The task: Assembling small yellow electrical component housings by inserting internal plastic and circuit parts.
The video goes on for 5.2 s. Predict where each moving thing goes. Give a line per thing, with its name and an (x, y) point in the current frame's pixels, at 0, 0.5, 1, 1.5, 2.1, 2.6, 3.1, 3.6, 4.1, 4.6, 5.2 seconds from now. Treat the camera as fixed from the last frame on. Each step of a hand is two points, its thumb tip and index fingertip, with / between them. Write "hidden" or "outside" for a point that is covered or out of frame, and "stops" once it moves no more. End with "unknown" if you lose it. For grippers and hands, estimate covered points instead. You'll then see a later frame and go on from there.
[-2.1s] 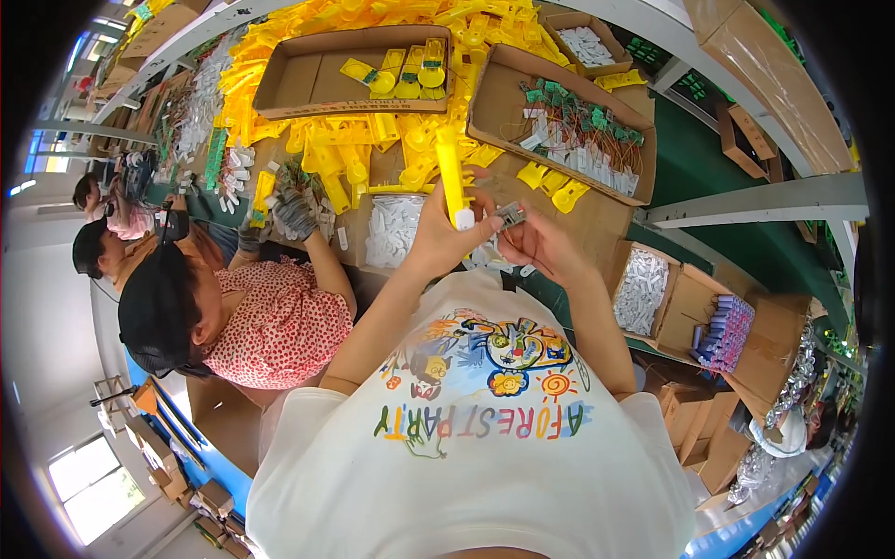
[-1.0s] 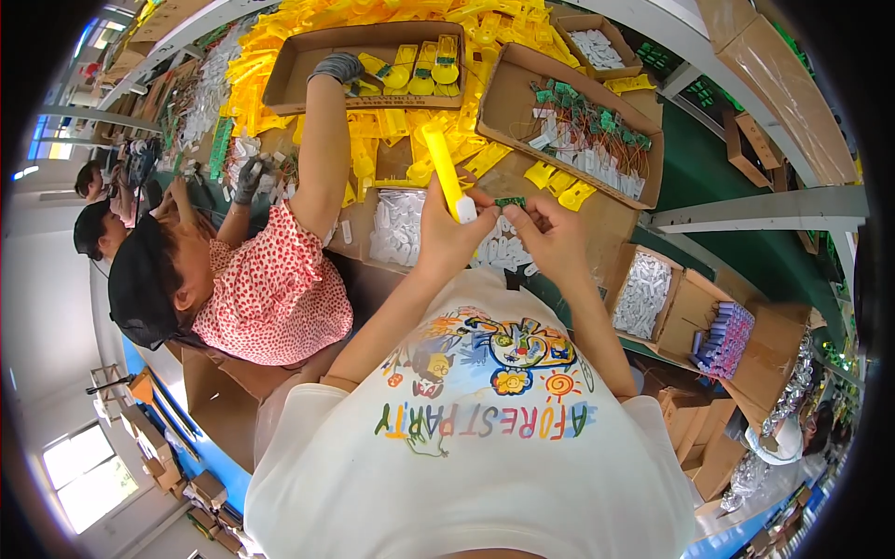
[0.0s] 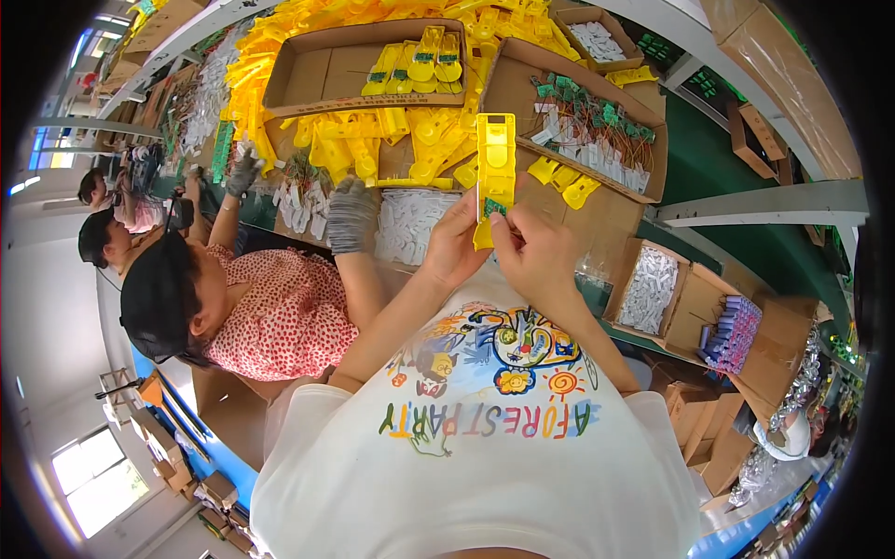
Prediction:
yellow plastic housing: (495, 179) (500, 178) (509, 183) (519, 189) (509, 192) (517, 199) (534, 193) (526, 192) (507, 183) (466, 177) (504, 192)
green circuit board with wired white part: (495, 208) (495, 214) (501, 222) (508, 224) (502, 230) (506, 237) (520, 224) (515, 221) (506, 213) (469, 210) (504, 214)
left hand: (477, 198)/(501, 173) (473, 196)/(493, 175) (488, 213)/(494, 176) (500, 222)/(505, 188) (492, 220)/(512, 199) (504, 228)/(520, 206) (519, 236)/(526, 194) (515, 229)/(526, 191) (483, 195)/(508, 184) (467, 200)/(478, 190) (505, 233)/(495, 201)
right hand: (499, 218)/(515, 233) (501, 224)/(512, 237) (504, 222)/(511, 244) (506, 233)/(502, 218) (501, 240)/(503, 229) (508, 244)/(506, 232) (523, 221)/(516, 212) (518, 220)/(513, 211) (520, 216)/(514, 218) (594, 196)/(565, 176) (543, 125)/(543, 140)

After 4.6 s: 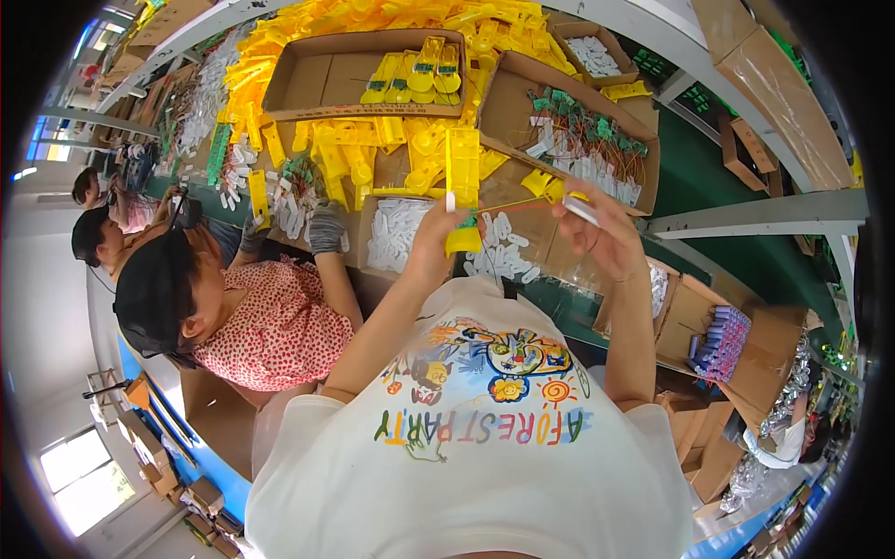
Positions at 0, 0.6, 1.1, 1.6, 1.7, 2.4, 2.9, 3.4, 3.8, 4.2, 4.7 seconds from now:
yellow plastic housing: (463, 187) (499, 202) (438, 137) (349, 74) stops
green circuit board with wired white part: (466, 219) (500, 225) (436, 169) (346, 78) stops
yellow plastic housing: hidden hidden hidden (454, 183) (453, 213) (447, 235) (471, 216) (465, 207) (468, 206) (466, 203) (457, 190)
small white plastic switch: hidden hidden hidden hidden hidden hidden (496, 248) (489, 208) (476, 214) (479, 209) (456, 205)
left hand: (463, 210)/(474, 200) (500, 243)/(491, 211) (440, 177)/(426, 152) (422, 169)/(421, 158) (448, 204)/(455, 202) (462, 231)/(463, 237) (487, 230)/(490, 220) (452, 198)/(483, 219) (458, 201)/(487, 209) (467, 204)/(476, 207) (451, 190)/(478, 195)
right hand: (589, 208)/(561, 188) (541, 138)/(540, 153) (502, 157)/(480, 184) (451, 188)/(458, 204) (457, 214)/(459, 224) (502, 234)/(508, 227) (496, 233)/(497, 247) (498, 210)/(489, 225) (486, 216)/(491, 232) (483, 212)/(494, 228) (506, 150)/(509, 151)

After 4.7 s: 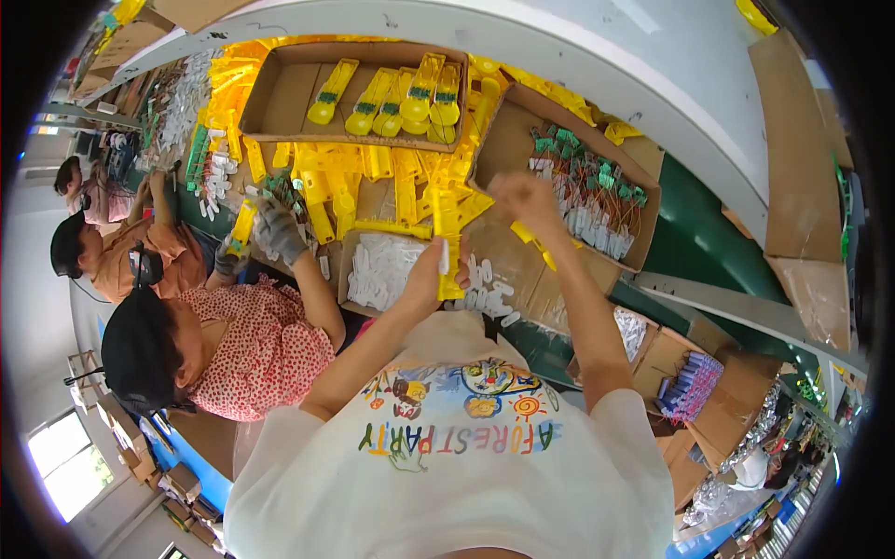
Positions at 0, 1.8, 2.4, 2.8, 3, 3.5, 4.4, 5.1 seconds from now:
yellow plastic housing: (446, 242) (428, 255) (468, 256) (470, 258) (468, 257) (472, 262) (473, 272) (493, 259)
small white plastic switch: (443, 257) (417, 270) (442, 275) (446, 275) (442, 275) (446, 277) (444, 286) (469, 272)
green circuit board with wired white part: hidden (474, 288) (457, 306) (460, 297) (453, 298) (456, 298) (458, 303) (481, 282)
left hand: (439, 242)/(467, 248) (453, 281)/(432, 254) (436, 274)/(467, 254) (436, 274)/(456, 243) (435, 270)/(453, 245) (436, 278)/(449, 251) (456, 300)/(476, 274) (475, 293)/(483, 255)
right hand: (502, 199)/(505, 198) (484, 294)/(489, 306) (464, 312)/(475, 323) (470, 302)/(483, 311) (464, 306)/(479, 315) (463, 306)/(475, 315) (464, 317)/(462, 302) (486, 283)/(476, 283)

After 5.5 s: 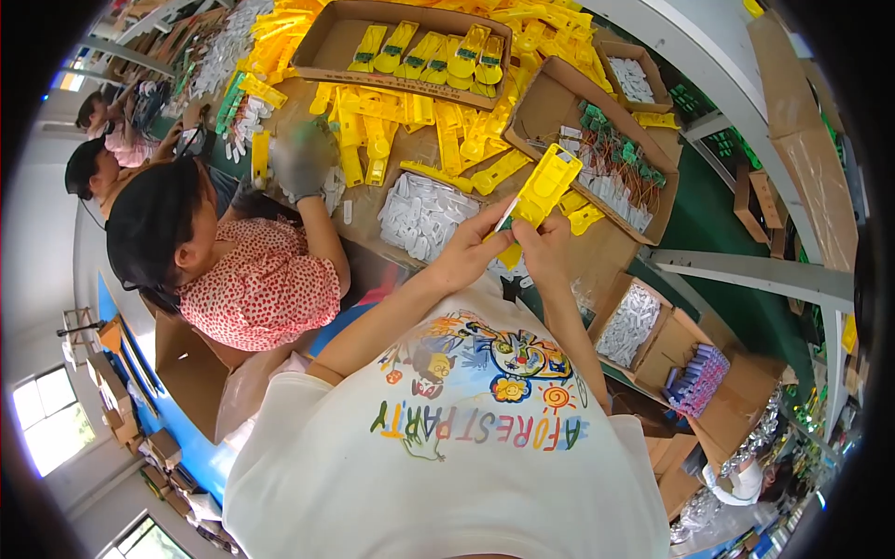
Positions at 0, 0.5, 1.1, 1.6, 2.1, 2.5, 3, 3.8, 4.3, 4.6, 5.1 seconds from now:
yellow plastic housing: (538, 197) (516, 188) (484, 175) (507, 191) (512, 204) (370, 46) (347, 40) stops
small white plastic switch: (508, 212) (490, 200) (469, 186) (488, 220) (490, 230) (363, 66) hidden hidden hidden hidden hidden
green circuit board with wired white part: (510, 224) (505, 212) (484, 200) (501, 228) (507, 224) (373, 72) (345, 45) stops
yellow plastic housing: hidden hidden hidden hidden hidden hidden hidden (450, 220) (488, 212) (489, 207) (474, 196)
small white plastic switch: hidden hidden hidden hidden hidden hidden hidden hidden (496, 222) (495, 222) (458, 206)
left hand: (511, 236)/(520, 196) (487, 199)/(516, 192) (467, 185)/(490, 177) (511, 229)/(512, 207) (500, 239)/(496, 218) (389, 79)/(371, 71) (449, 171)/(455, 161) (462, 220)/(459, 228) (479, 205)/(503, 225) (482, 199)/(506, 221) (455, 183)/(491, 198)
right hand: (516, 222)/(507, 220) (512, 212)/(499, 211) (612, 197)/(585, 171) (538, 175)/(534, 147) (536, 138)/(522, 169) (558, 137)/(541, 145) (472, 159)/(489, 168) (515, 232)/(521, 226) (495, 228)/(492, 238) (499, 221)/(497, 234) (557, 136)/(549, 123)

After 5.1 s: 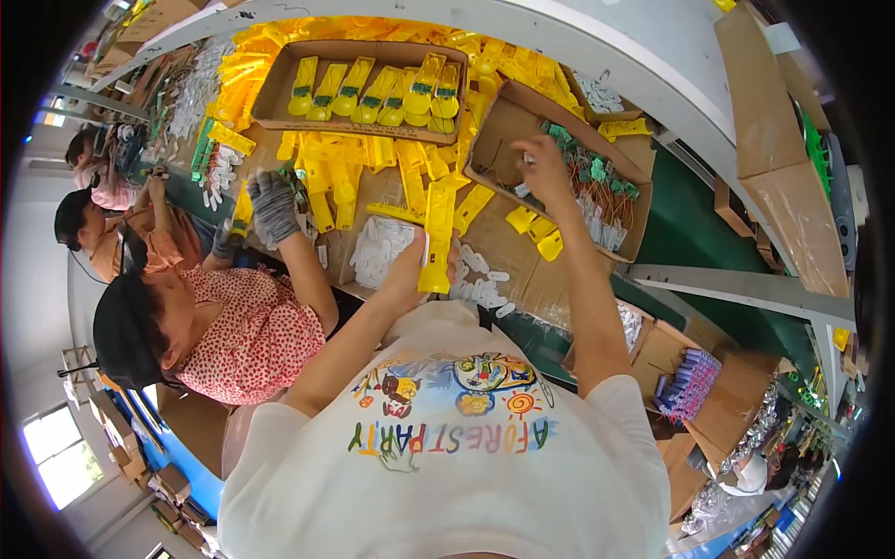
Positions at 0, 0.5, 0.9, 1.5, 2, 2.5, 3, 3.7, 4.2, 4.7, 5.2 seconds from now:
yellow plastic housing: (439, 238) (407, 202) (421, 217) (395, 219) (448, 226) (456, 230) (451, 234) (452, 240) (462, 246) (495, 252) (490, 243)
small white plastic switch: (424, 250) (411, 236) (426, 258) (408, 254) (429, 245) (434, 245) (424, 256) (428, 258) (439, 259) (461, 273) (460, 262)
green circuit board with wired white part: hidden (506, 206) (465, 245) (471, 246) (444, 262) (445, 265) (442, 268) (451, 276) (456, 277) (469, 281) (468, 271)
left hand: (419, 227)/(456, 238) (440, 232)/(437, 222) (458, 257)/(433, 227) (446, 250)/(431, 224) (424, 240)/(459, 220) (424, 246)/(446, 220) (442, 262)/(456, 236) (443, 264)/(470, 253) (450, 270)/(469, 251) (470, 295)/(479, 245) (469, 287)/(482, 241)
right hand: (521, 163)/(512, 151) (516, 184)/(502, 189) (483, 241)/(484, 250) (479, 250)/(481, 267) (451, 269)/(463, 282) (455, 268)/(467, 286) (449, 277)/(450, 271) (454, 287)/(457, 281) (461, 287)/(462, 281) (475, 279)/(469, 268) (475, 272)/(471, 267)

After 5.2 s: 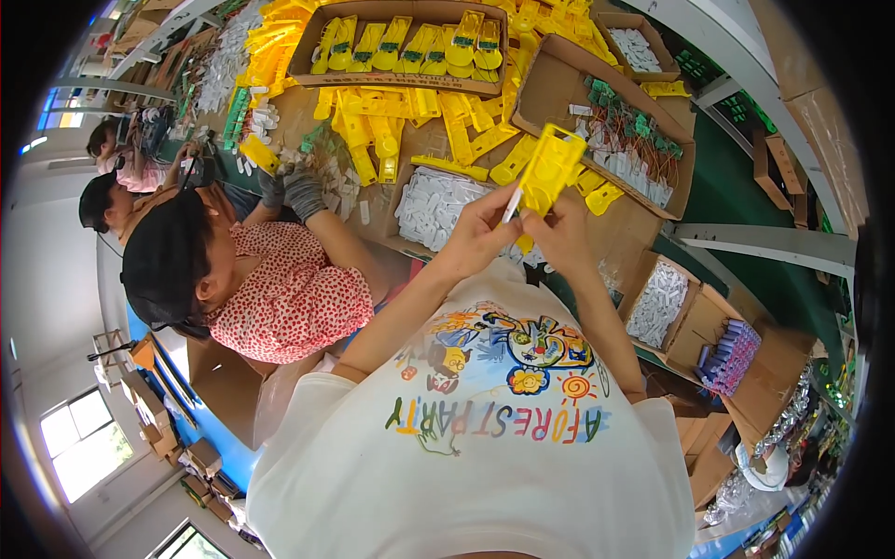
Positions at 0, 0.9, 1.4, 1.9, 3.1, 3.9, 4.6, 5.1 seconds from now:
yellow plastic housing: (544, 182) (517, 177) (516, 195) (403, 38) (418, 43) stops
small white plastic switch: (512, 204) (501, 213) (492, 224) hidden hidden hidden hidden hidden
green circuit board with wired white part: (520, 214) (512, 219) (503, 227) hidden hidden hidden hidden hidden
yellow plastic housing: hidden hidden hidden hidden (467, 213) (516, 220) (476, 190) (498, 151)
small white plastic switch: hidden hidden hidden hidden (531, 212) (514, 233) (459, 208) (490, 195)
green circuit board with wired white part: hidden hidden hidden hidden hidden hidden (592, 97) (551, 210)
left hand: (522, 230)/(534, 183) (523, 222)/(516, 192) (505, 236)/(503, 212) (410, 55)/(390, 34) (475, 209)/(483, 209) (510, 204)/(527, 229) (456, 179)/(495, 183) (549, 211)/(521, 165)
right hand: (528, 215)/(523, 210) (554, 142)/(547, 168) (538, 126)/(503, 162) (492, 167)/(501, 170) (534, 219)/(538, 213) (535, 235)/(522, 223) (578, 90)/(584, 94) (563, 239)/(566, 242)

